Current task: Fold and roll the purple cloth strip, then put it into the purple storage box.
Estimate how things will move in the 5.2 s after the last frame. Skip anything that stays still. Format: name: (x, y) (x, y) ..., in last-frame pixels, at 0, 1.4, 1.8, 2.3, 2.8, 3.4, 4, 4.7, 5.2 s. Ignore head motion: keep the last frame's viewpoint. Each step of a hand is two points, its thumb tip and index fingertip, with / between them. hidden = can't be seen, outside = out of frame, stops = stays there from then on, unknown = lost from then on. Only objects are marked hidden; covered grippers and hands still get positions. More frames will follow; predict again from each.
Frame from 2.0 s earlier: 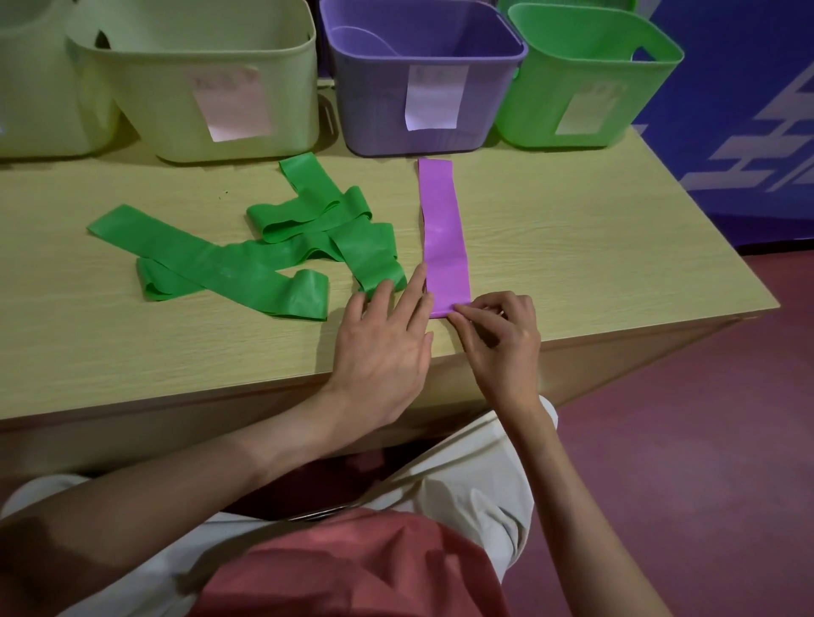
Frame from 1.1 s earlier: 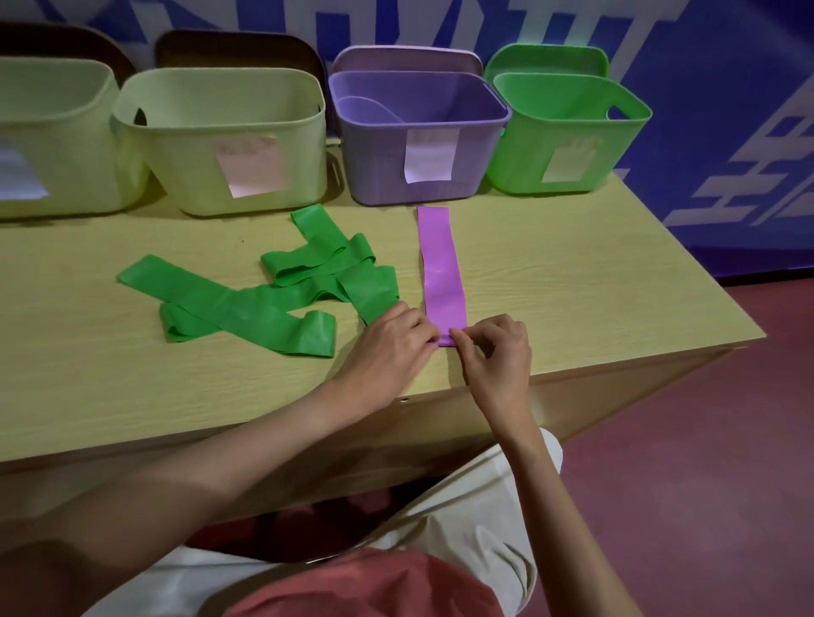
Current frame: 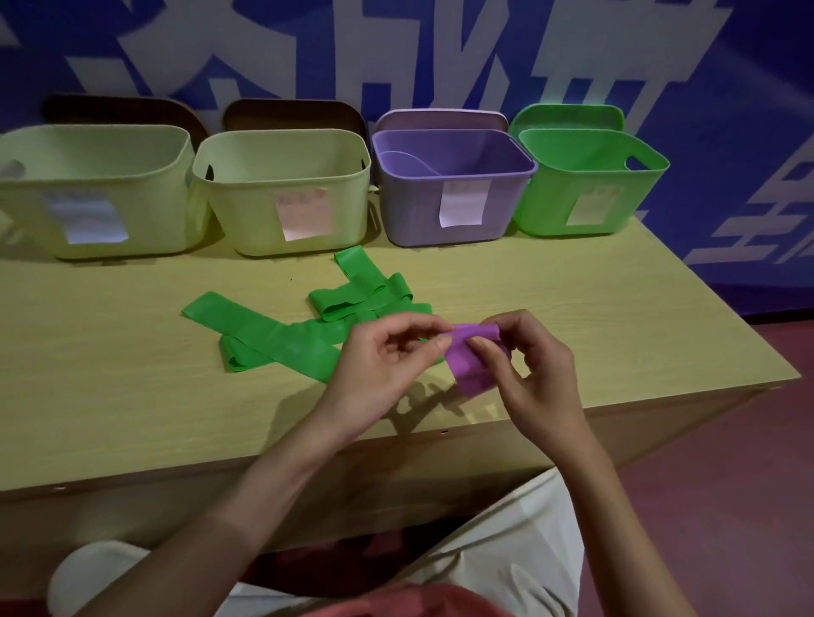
purple cloth strip: (472, 356) (453, 346) (461, 358) (471, 361) (467, 363) (455, 362) stops
left hand: (447, 342)/(454, 326) (434, 326)/(446, 349) (425, 332)/(432, 373) (449, 339)/(456, 354) (439, 342)/(449, 366) (440, 344)/(437, 359) (428, 334)/(427, 373) (428, 341)/(430, 373) (421, 333)/(422, 373)
right hand: (475, 338)/(476, 336) (456, 332)/(451, 315) (453, 345)/(455, 311) (463, 343)/(472, 329) (459, 347)/(461, 312) (450, 346)/(454, 335) (455, 350)/(467, 326) (434, 348)/(447, 325) (451, 341)/(453, 309)

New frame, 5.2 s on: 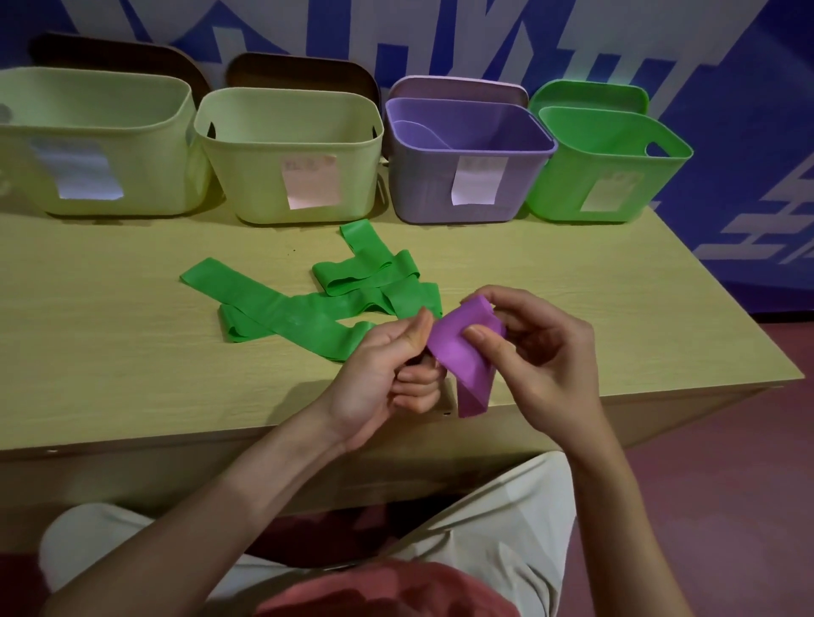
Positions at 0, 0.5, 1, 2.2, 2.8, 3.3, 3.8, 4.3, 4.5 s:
purple cloth strip: (464, 350) (463, 362) (461, 352) (454, 372) (445, 362) (452, 374) (453, 372) (456, 391) (450, 380)
left hand: (435, 315)/(433, 357) (443, 337)/(430, 363) (437, 322)/(428, 371) (431, 330)/(424, 380) (419, 329)/(411, 367) (431, 324)/(418, 377) (437, 343)/(421, 374) (436, 335)/(411, 385) (431, 336)/(421, 384)
right hand: (466, 326)/(470, 293) (458, 334)/(460, 312) (462, 332)/(460, 311) (448, 348)/(454, 324) (444, 346)/(446, 317) (452, 340)/(442, 337) (455, 351)/(453, 334) (455, 351)/(444, 344) (452, 351)/(443, 340)

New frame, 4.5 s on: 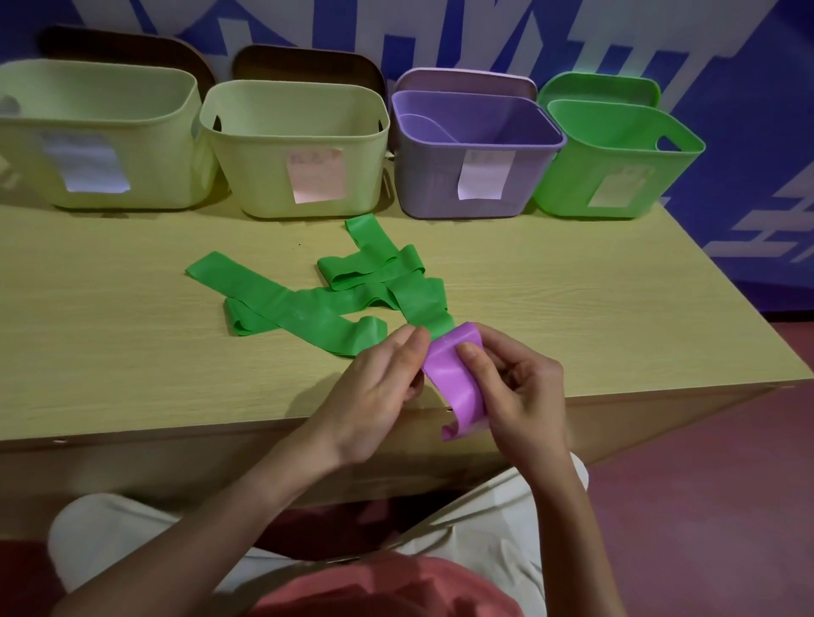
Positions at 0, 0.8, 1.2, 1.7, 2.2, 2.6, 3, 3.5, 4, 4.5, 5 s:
purple cloth strip: (455, 374) (451, 368) (448, 363) (459, 348) (461, 359) (445, 336) (450, 331) (462, 345) (463, 340) (444, 321) (455, 319)
left hand: (436, 329)/(426, 378) (425, 320)/(399, 382) (433, 337)/(429, 359) (424, 311)/(407, 354) (440, 327)/(429, 359) (420, 312)/(414, 347) (412, 305)/(410, 338) (432, 316)/(402, 363) (446, 325)/(435, 352) (418, 308)/(422, 337) (430, 308)/(436, 343)
right hand: (457, 344)/(448, 333) (449, 340)/(450, 320) (450, 339)/(449, 321) (459, 335)/(461, 295) (459, 340)/(456, 309) (440, 340)/(454, 308) (461, 328)/(458, 323) (467, 332)/(465, 302) (465, 327)/(465, 300) (462, 319)/(469, 321) (476, 307)/(476, 313)

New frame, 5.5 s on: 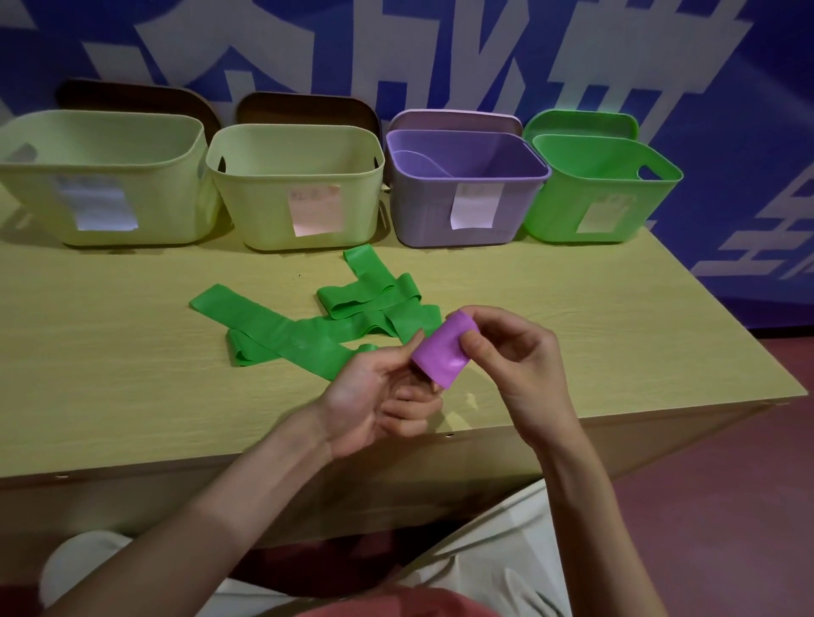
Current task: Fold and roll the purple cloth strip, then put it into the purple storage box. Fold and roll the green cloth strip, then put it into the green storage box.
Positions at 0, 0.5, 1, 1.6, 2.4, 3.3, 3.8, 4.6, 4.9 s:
purple cloth strip: (444, 349) (448, 352) (446, 327) (486, 168) (452, 187) (454, 189) hidden hidden hidden
left hand: (427, 336)/(435, 371) (444, 361)/(469, 367) (429, 327)/(445, 330) (483, 170)/(476, 167) (444, 188)/(450, 191) (466, 170)/(450, 180) (427, 85)/(426, 94) (358, 308)/(337, 276) (344, 306)/(334, 277)
right hand: (449, 337)/(451, 316) (464, 338)/(438, 323) (458, 316)/(438, 293) (502, 163)/(496, 148) (499, 160)/(498, 155) (501, 156)/(511, 157) (486, 131)/(496, 108) (388, 301)/(397, 275) (378, 276)/(396, 288)

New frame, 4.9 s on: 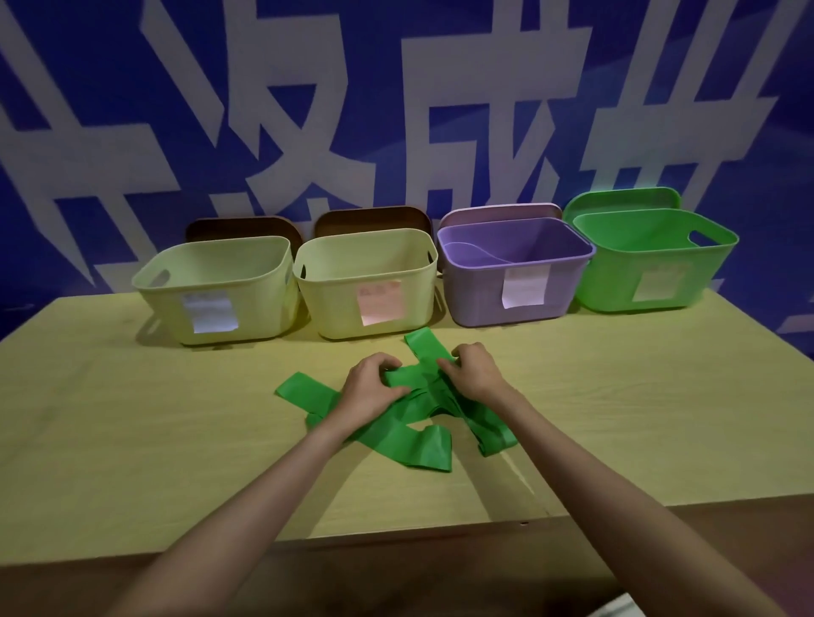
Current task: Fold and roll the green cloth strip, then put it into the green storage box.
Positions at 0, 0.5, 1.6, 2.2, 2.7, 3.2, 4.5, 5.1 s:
green cloth strip: (429, 377) (418, 359) (531, 318) (556, 379) (550, 399) (552, 391) (554, 400) (556, 398)
left hand: (409, 388)/(398, 361) (403, 380)/(391, 345) (492, 397)/(496, 386) (545, 434)/(549, 429) (559, 455)/(558, 449) (544, 463)/(545, 457) (495, 500)/(533, 476) (539, 516)/(542, 460)
right hand: (438, 358)/(456, 368) (442, 344)/(443, 346) (587, 238)/(582, 222) (572, 316)/(567, 304) (558, 331)/(550, 326) (566, 393)/(559, 380) (583, 500)/(576, 488) (572, 474)/(571, 470)

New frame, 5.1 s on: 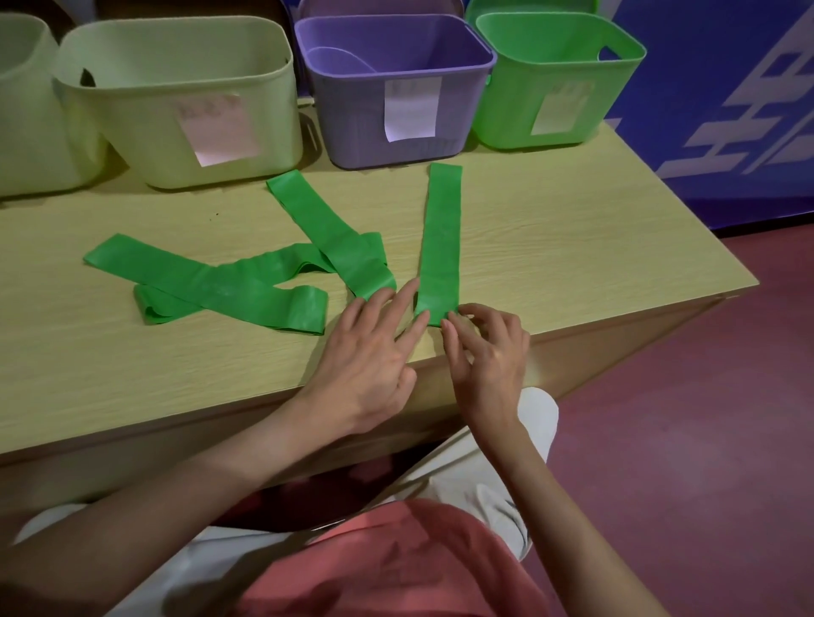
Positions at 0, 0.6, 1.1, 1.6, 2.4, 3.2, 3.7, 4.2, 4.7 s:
green cloth strip: (440, 244) (440, 242) (441, 241) (440, 248) (417, 266) (384, 268) (360, 269) (364, 275) (370, 285)
left hand: (410, 361)/(421, 309) (415, 356)/(420, 299) (416, 320)/(418, 296) (422, 304)/(422, 303) (403, 296)/(399, 283) (360, 261)/(374, 251) (340, 258)/(353, 240) (349, 268)/(355, 250) (345, 264)/(362, 260)
right hand: (448, 319)/(450, 315) (450, 321)/(451, 317) (449, 318)/(448, 309) (437, 323)/(442, 310) (423, 284)/(429, 289) (384, 259)/(396, 260) (369, 259)/(374, 221) (371, 263)/(378, 258) (379, 266)/(370, 258)

